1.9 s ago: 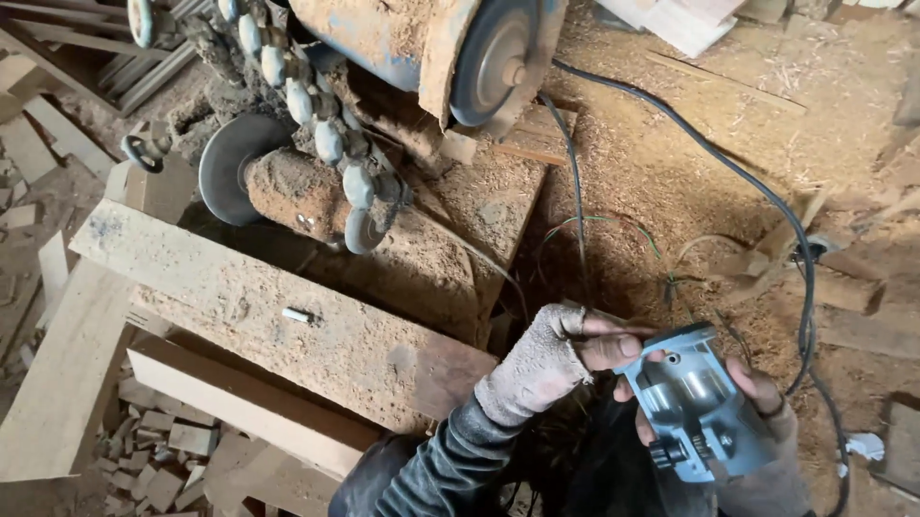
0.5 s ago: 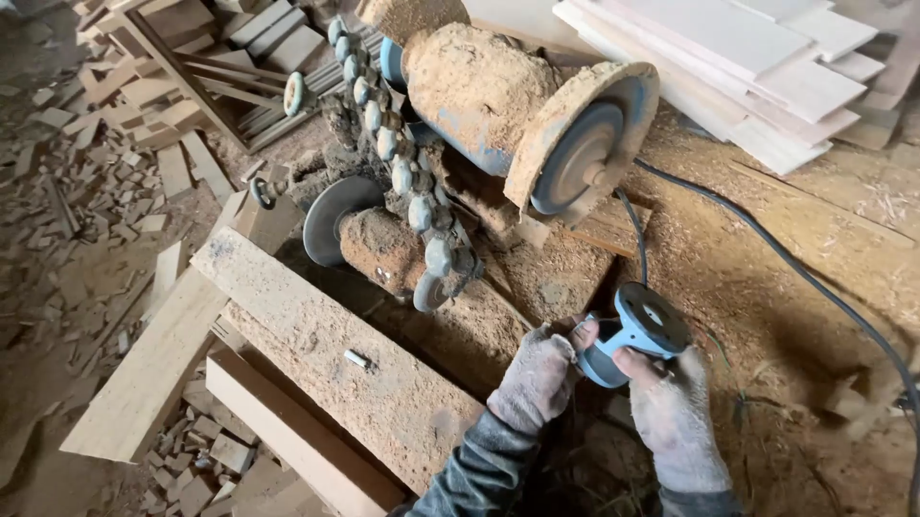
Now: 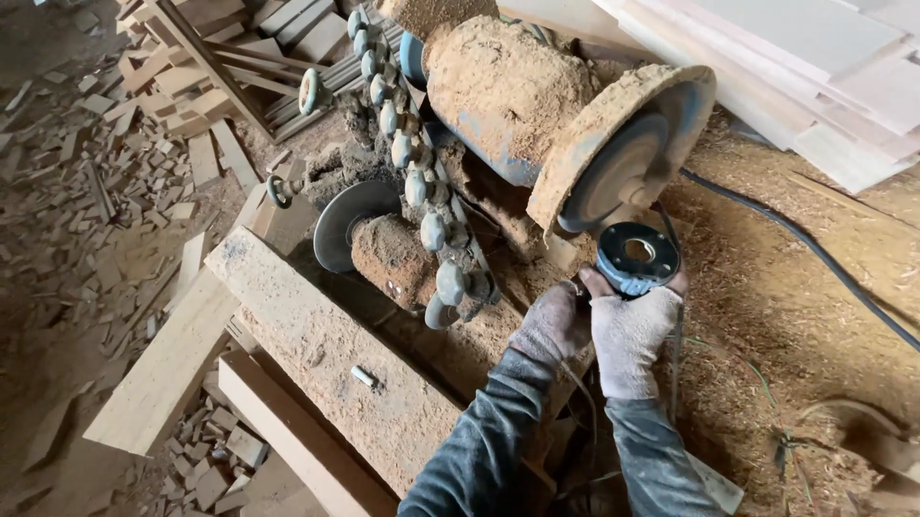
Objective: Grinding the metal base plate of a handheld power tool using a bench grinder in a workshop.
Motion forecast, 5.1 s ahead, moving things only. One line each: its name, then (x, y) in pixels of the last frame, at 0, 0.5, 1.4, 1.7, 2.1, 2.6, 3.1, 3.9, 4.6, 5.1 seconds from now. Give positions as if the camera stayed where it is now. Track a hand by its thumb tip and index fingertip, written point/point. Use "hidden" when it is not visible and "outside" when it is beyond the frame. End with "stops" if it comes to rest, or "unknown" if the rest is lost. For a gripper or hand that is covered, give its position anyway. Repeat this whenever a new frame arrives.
blue router base with black plate: (635, 263) (632, 250) (620, 286) (626, 293) (634, 263) (629, 254) (623, 272) (682, 496) (669, 497) (642, 313)
left hand: (622, 303)/(600, 296) (599, 272)/(594, 279) (592, 286)/(600, 295) (577, 283)/(593, 297) (598, 266)/(610, 280) (584, 278)/(601, 278) (586, 297)/(601, 293) (631, 423)/(628, 415) (596, 438)/(589, 439) (598, 313)/(606, 313)
right hand: (583, 260)/(662, 249) (582, 245)/(672, 234) (601, 305)/(621, 266) (626, 300)/(622, 275) (586, 270)/(677, 256) (575, 266)/(662, 232) (593, 280)/(629, 247) (726, 504)/(644, 397) (716, 459)/(607, 451) (608, 337)/(681, 293)

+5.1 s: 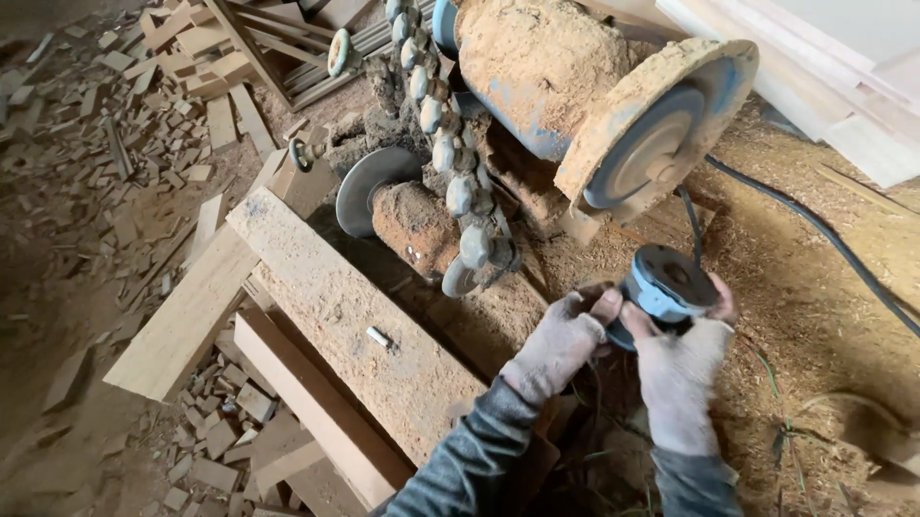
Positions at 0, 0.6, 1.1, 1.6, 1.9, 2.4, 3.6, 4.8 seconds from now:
blue router base with black plate: (661, 292) (654, 234) (654, 233) (646, 236) (645, 244) (645, 239) (667, 225) (662, 230)
left hand: (618, 288)/(625, 291) (605, 269)/(608, 275) (605, 262)/(618, 268) (603, 260)/(618, 265) (605, 260)/(615, 260) (603, 256)/(609, 257) (618, 246)/(632, 248) (606, 243)/(612, 244)
right hand: (625, 313)/(702, 275) (608, 239)/(699, 222) (600, 239)/(692, 210) (600, 257)/(676, 208) (610, 278)/(679, 224) (605, 264)/(664, 215) (619, 233)/(699, 210) (616, 244)/(707, 227)

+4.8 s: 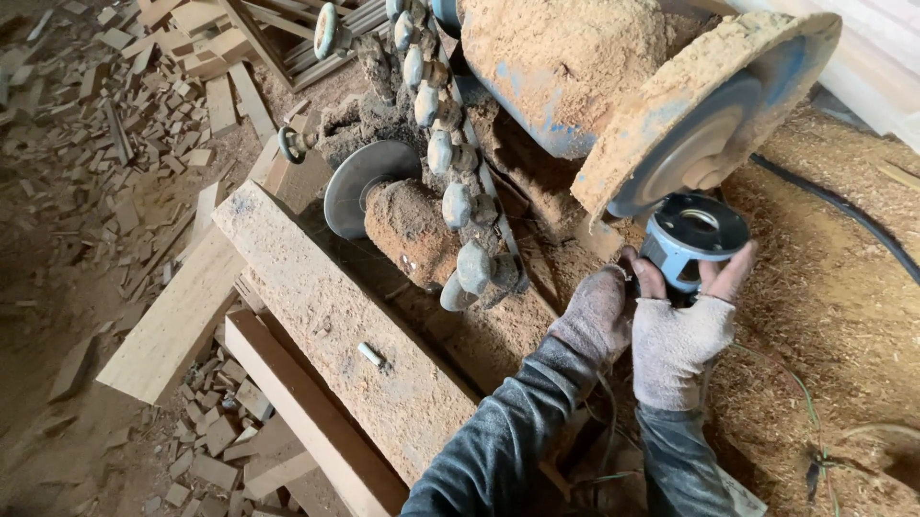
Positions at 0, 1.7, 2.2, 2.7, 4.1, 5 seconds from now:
blue router base with black plate: (694, 243) outside outside outside (706, 256) (694, 247)
left hand: (625, 250)/(633, 252) outside outside outside (636, 267)/(649, 272) (629, 282)/(637, 280)

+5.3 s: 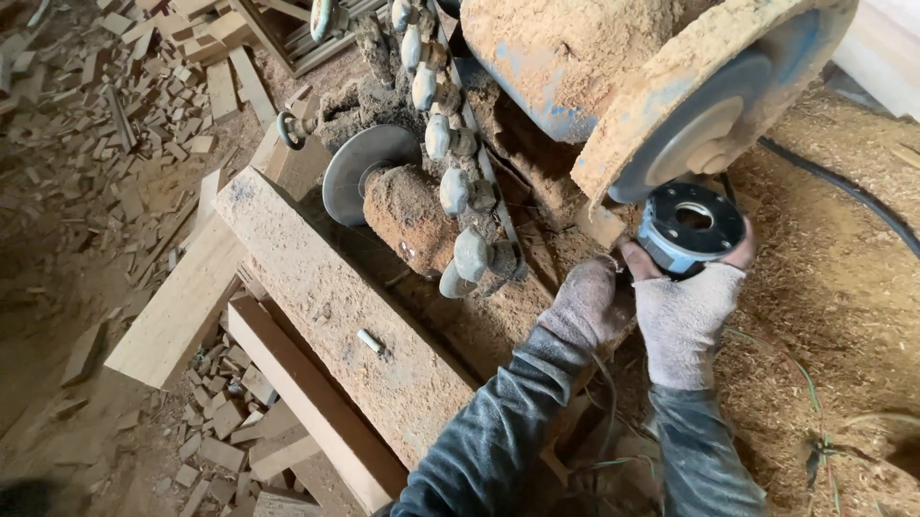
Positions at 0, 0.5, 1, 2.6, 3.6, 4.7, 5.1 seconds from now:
blue router base with black plate: (689, 231) (685, 236) (691, 269) (694, 237) (688, 232) (704, 514) outside
left hand: (623, 288)/(628, 280) (625, 267)/(649, 260) (645, 308)/(653, 308) (629, 302)/(625, 288) (626, 256)/(640, 251) (655, 452)/(669, 425) (654, 509)/(623, 500)
right hand: (624, 247)/(740, 219) (614, 269)/(710, 203) (667, 303)/(692, 239) (631, 248)/(745, 231) (645, 255)/(725, 207) (771, 490)/(649, 421) outside/(617, 481)

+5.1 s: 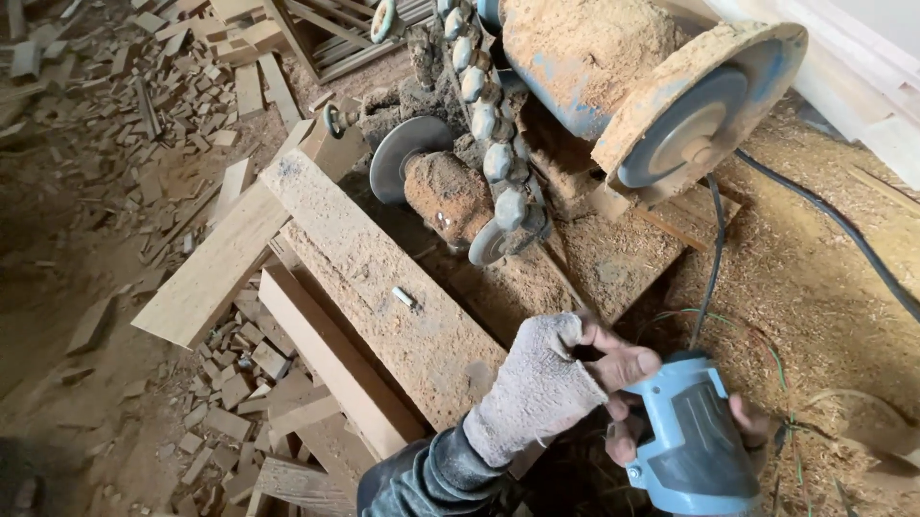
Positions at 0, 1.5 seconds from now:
blue router base with black plate: (690, 435) (680, 226)
left hand: (657, 361)/(633, 365) (634, 216)/(644, 227)
right hand: (737, 397)/(625, 375) (642, 217)/(737, 211)

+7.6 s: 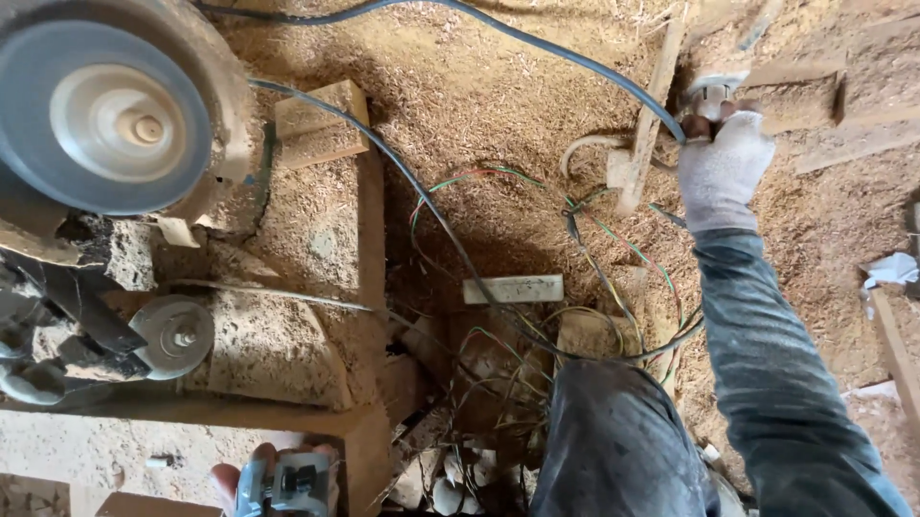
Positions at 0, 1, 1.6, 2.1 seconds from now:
thick black power cable: (561, 52) (541, 50) (435, 329) (426, 319)
right hand: (702, 120)/(711, 124) (674, 162)/(682, 138) (733, 264)/(725, 255) (738, 260)/(732, 256)

